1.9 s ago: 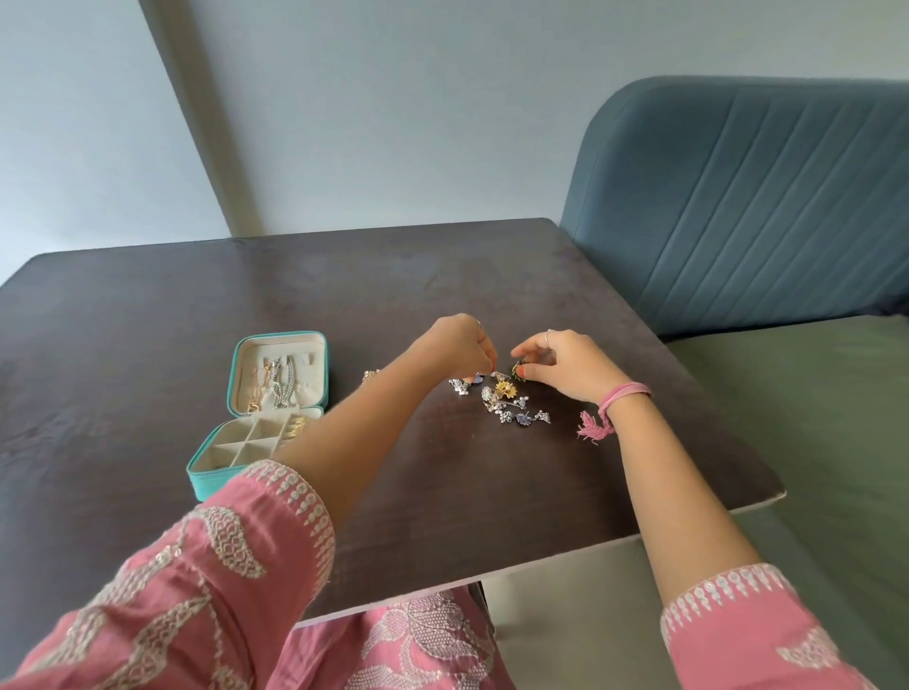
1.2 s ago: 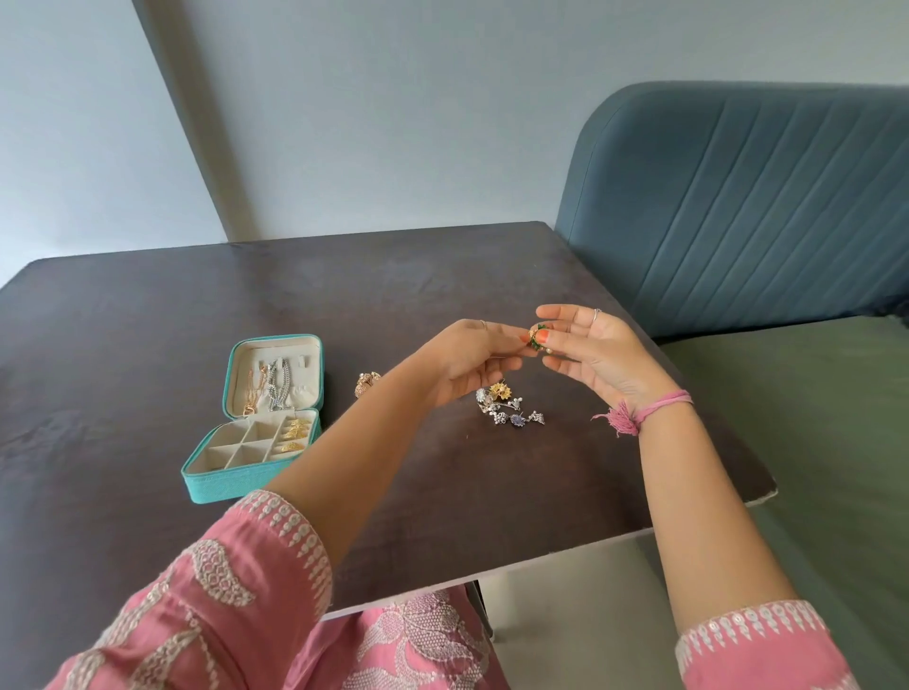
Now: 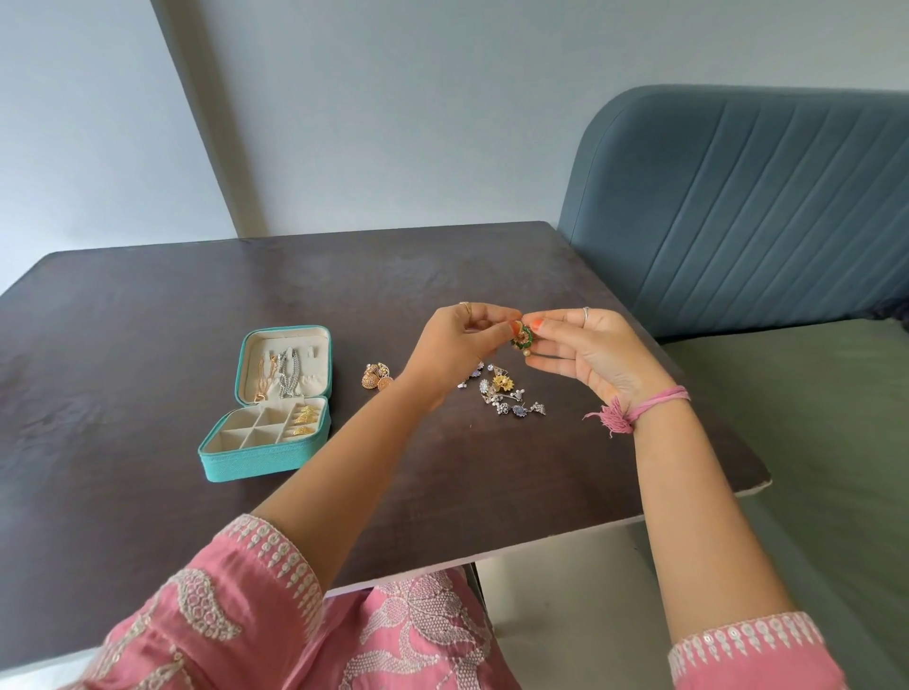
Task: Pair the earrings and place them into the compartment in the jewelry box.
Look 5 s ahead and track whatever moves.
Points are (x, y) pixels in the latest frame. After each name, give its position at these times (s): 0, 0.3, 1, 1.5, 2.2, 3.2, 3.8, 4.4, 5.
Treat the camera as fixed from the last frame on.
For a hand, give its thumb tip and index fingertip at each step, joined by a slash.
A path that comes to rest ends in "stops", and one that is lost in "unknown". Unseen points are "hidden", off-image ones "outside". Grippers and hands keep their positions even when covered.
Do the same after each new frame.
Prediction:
green and gold pearl-drop earring: (523, 337) (517, 333) (480, 325) (458, 336) (465, 345) (484, 351) (487, 357) (488, 365) (488, 338)
green and gold pearl-drop earring: (503, 383) (503, 383) (503, 383) (510, 378) (520, 371) (514, 374) (513, 380) (526, 376) (516, 344)
left hand: (515, 326)/(522, 317) (512, 318)/(517, 311) (475, 317)/(478, 307) (448, 327)/(459, 315) (467, 350)/(469, 329) (499, 362)/(486, 339) (506, 369)/(491, 344) (504, 376)/(493, 354) (510, 348)/(492, 326)
right hand: (533, 326)/(522, 323) (523, 329)/(517, 320) (518, 343)/(498, 337) (500, 378)/(488, 384) (535, 354)/(498, 347) (509, 359)/(509, 349) (516, 376)/(508, 356) (530, 366)/(528, 343) (521, 347)/(532, 313)

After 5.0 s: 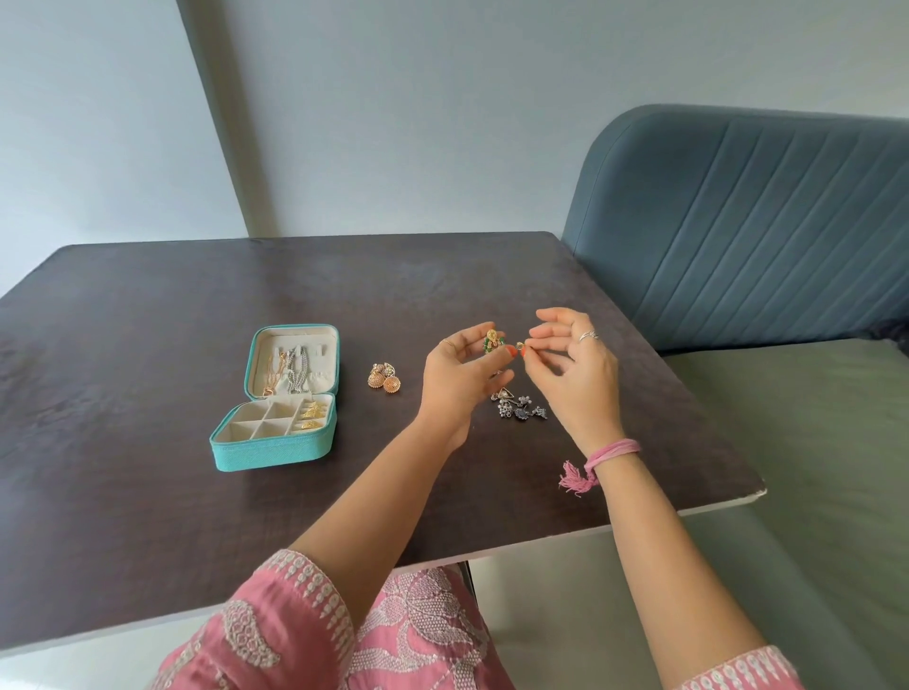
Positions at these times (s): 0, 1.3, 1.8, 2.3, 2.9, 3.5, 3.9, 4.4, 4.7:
green and gold pearl-drop earring: (494, 341) (493, 329) (441, 348) (385, 407) (379, 425) stops
green and gold pearl-drop earring: (521, 347) (515, 366) (496, 357) (418, 402) (401, 419) (398, 425) stops
left hand: (515, 351)/(497, 330) (511, 350)/(505, 308) (444, 343)/(444, 328) (383, 402)/(393, 391) (377, 419)/(387, 417) (382, 422)/(387, 412) (383, 396)/(386, 383) (472, 379)/(486, 383) (486, 377)/(499, 381)
right hand: (526, 351)/(538, 318) (523, 359)/(512, 343) (508, 350)/(499, 339) (422, 391)/(412, 382) (403, 407)/(396, 402) (404, 410)/(398, 402) (421, 398)/(414, 390) (534, 354)/(526, 349) (502, 369)/(499, 365)

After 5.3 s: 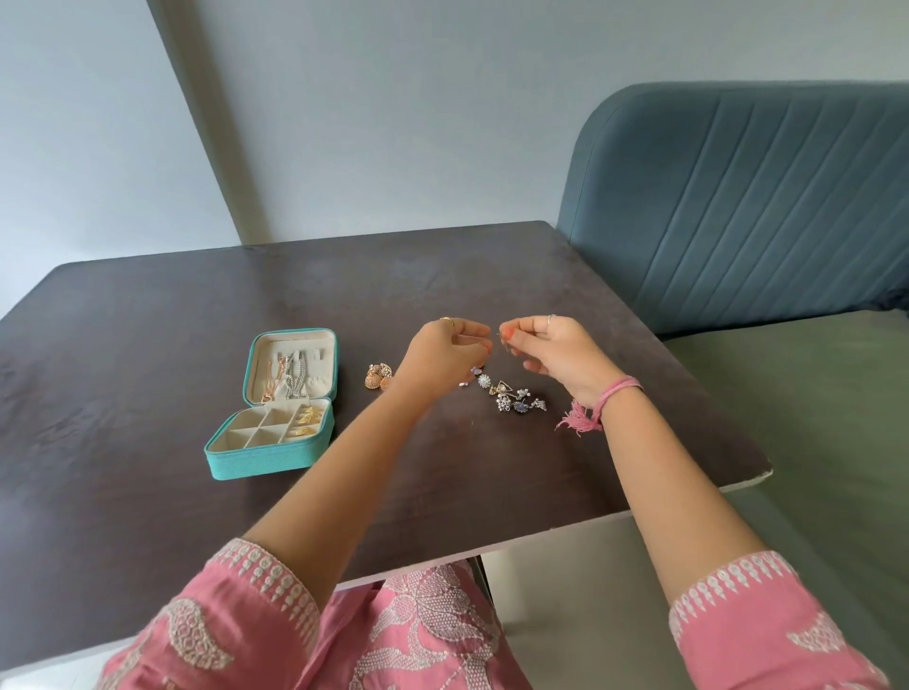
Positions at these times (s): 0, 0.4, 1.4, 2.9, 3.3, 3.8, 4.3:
small triangular earring: (507, 343) (504, 329) (456, 346) (423, 333) (381, 337) (378, 344) (374, 350)
small triangular earring: (500, 388) (500, 388) (501, 376) (447, 326) (410, 335) (390, 348) (387, 348)
left hand: (481, 351)/(491, 337) (502, 326)/(499, 320) (457, 333)/(457, 317) (437, 307)/(436, 316) (381, 334)/(384, 327) unknown
right hand: (504, 331)/(498, 332) (507, 326)/(496, 316) (506, 358)/(496, 368) (452, 316)/(444, 309) (410, 327)/(405, 324) (395, 341)/(385, 342) (417, 330)/(404, 327)

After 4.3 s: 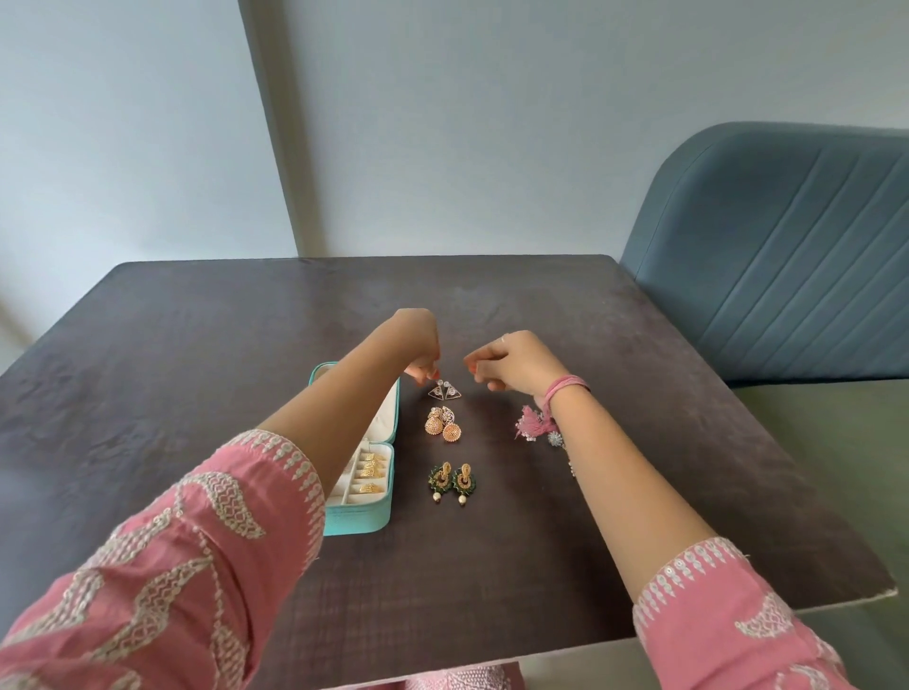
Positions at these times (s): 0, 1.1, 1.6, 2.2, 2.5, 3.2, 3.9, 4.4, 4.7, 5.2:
silver dangling earring: hidden (553, 414) (575, 398) (594, 397) (589, 391) (545, 399) (579, 399) (559, 386) (555, 388) (511, 374)
silver dangling earring: (537, 429) (537, 429) (537, 429) (537, 429) (537, 429) (535, 426) (595, 386) (577, 383) (570, 387) (539, 378)
left hand: (428, 365)/(432, 363) (531, 402)/(545, 399) (559, 394)/(570, 379) (593, 375)/(577, 355) (589, 363)/(582, 356) (555, 359)/(555, 354) (582, 385)/(575, 349) (577, 344)/(571, 336) (562, 347)/(563, 341) (516, 345)/(514, 336)
right hand: (482, 372)/(469, 368) (557, 394)/(549, 398) (584, 376)/(573, 380) (574, 349)/(580, 348) (574, 327)/(582, 336) (546, 413)/(541, 415) (589, 349)/(589, 359) (590, 326)/(570, 323) (572, 341)/(561, 332) (551, 344)/(543, 335)

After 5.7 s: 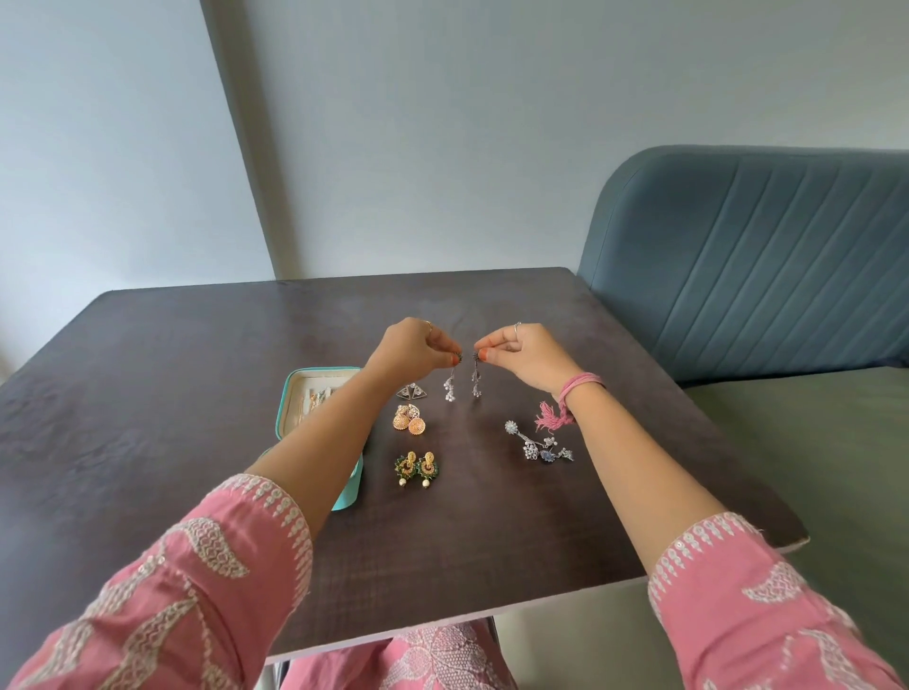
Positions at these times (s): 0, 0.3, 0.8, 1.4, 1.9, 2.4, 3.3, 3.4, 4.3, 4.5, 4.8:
silver dangling earring: (524, 440) (524, 440) (524, 440) (524, 440) (524, 440) (525, 441) (524, 401) (519, 398) (511, 391) (505, 391) (502, 400)
silver dangling earring: (552, 454) (552, 454) (552, 454) (552, 454) (552, 454) (549, 452) (574, 420) (575, 423) (533, 389) (524, 397) (521, 401)
left hand: (455, 358)/(457, 351) (457, 364)/(456, 358) (456, 371)/(456, 369) (448, 363)/(452, 359) (507, 396)/(510, 384) (507, 424)/(508, 415) (519, 372)/(524, 368) (517, 369)/(530, 365) (539, 360)/(534, 368) (532, 363)/(522, 372) (511, 377)/(523, 376)
right hand: (479, 354)/(476, 348) (477, 359)/(473, 354) (472, 371)/(467, 369) (480, 369)/(475, 365) (554, 380)/(544, 370) (554, 439)/(546, 436) (583, 390)/(574, 397) (582, 386)/(574, 394) (549, 351)/(532, 353) (539, 364)/(527, 354) (528, 373)/(523, 360)

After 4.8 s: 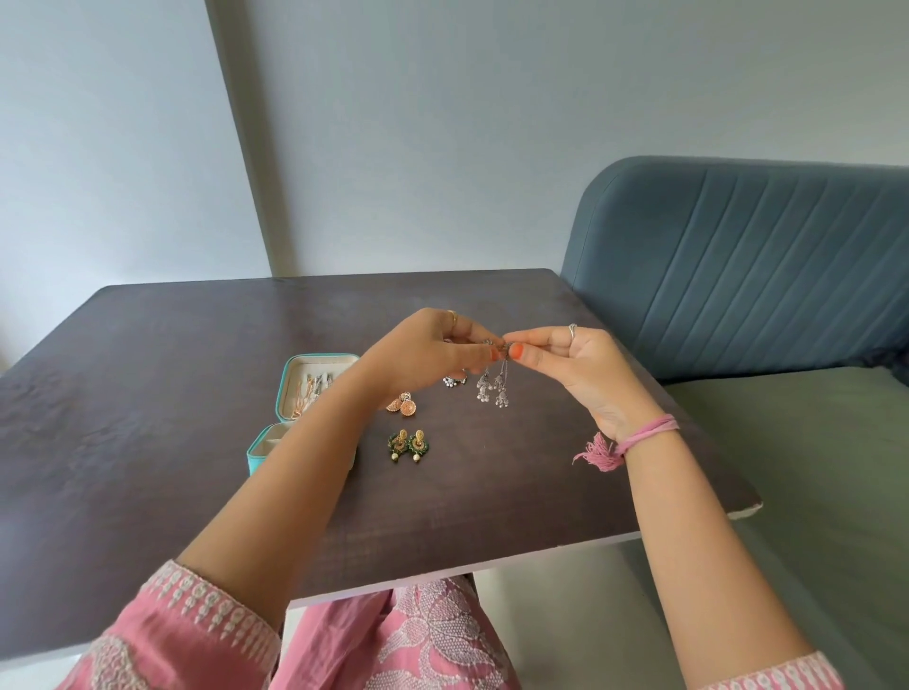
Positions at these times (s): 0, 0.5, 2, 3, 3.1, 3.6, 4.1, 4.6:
silver dangling earring: (486, 374) (470, 400) (465, 429) stops
silver dangling earring: (503, 376) (487, 394) (476, 427) (473, 427) (473, 427) hidden hidden hidden
peach round drop earring: (395, 404) (395, 404) (395, 404) (395, 404) (395, 404) (395, 404) (392, 403) (381, 361)
peach round drop earring: (408, 405) (408, 405) (408, 405) (408, 405) (408, 405) (408, 405) (407, 405) (398, 366)
left hand: (494, 353)/(505, 353) (474, 377)/(476, 368) (446, 400)/(457, 403) (364, 369)/(377, 368) (365, 368)/(377, 368) (395, 385)/(387, 386) (398, 393)/(386, 393) (393, 349)/(394, 344)
right hand: (510, 351)/(505, 339) (496, 372)/(492, 363) (467, 412)/(465, 412) (447, 360)/(437, 353) (435, 354)/(425, 347) (406, 386)/(405, 386) (403, 393)/(400, 391) (390, 353)/(388, 347)

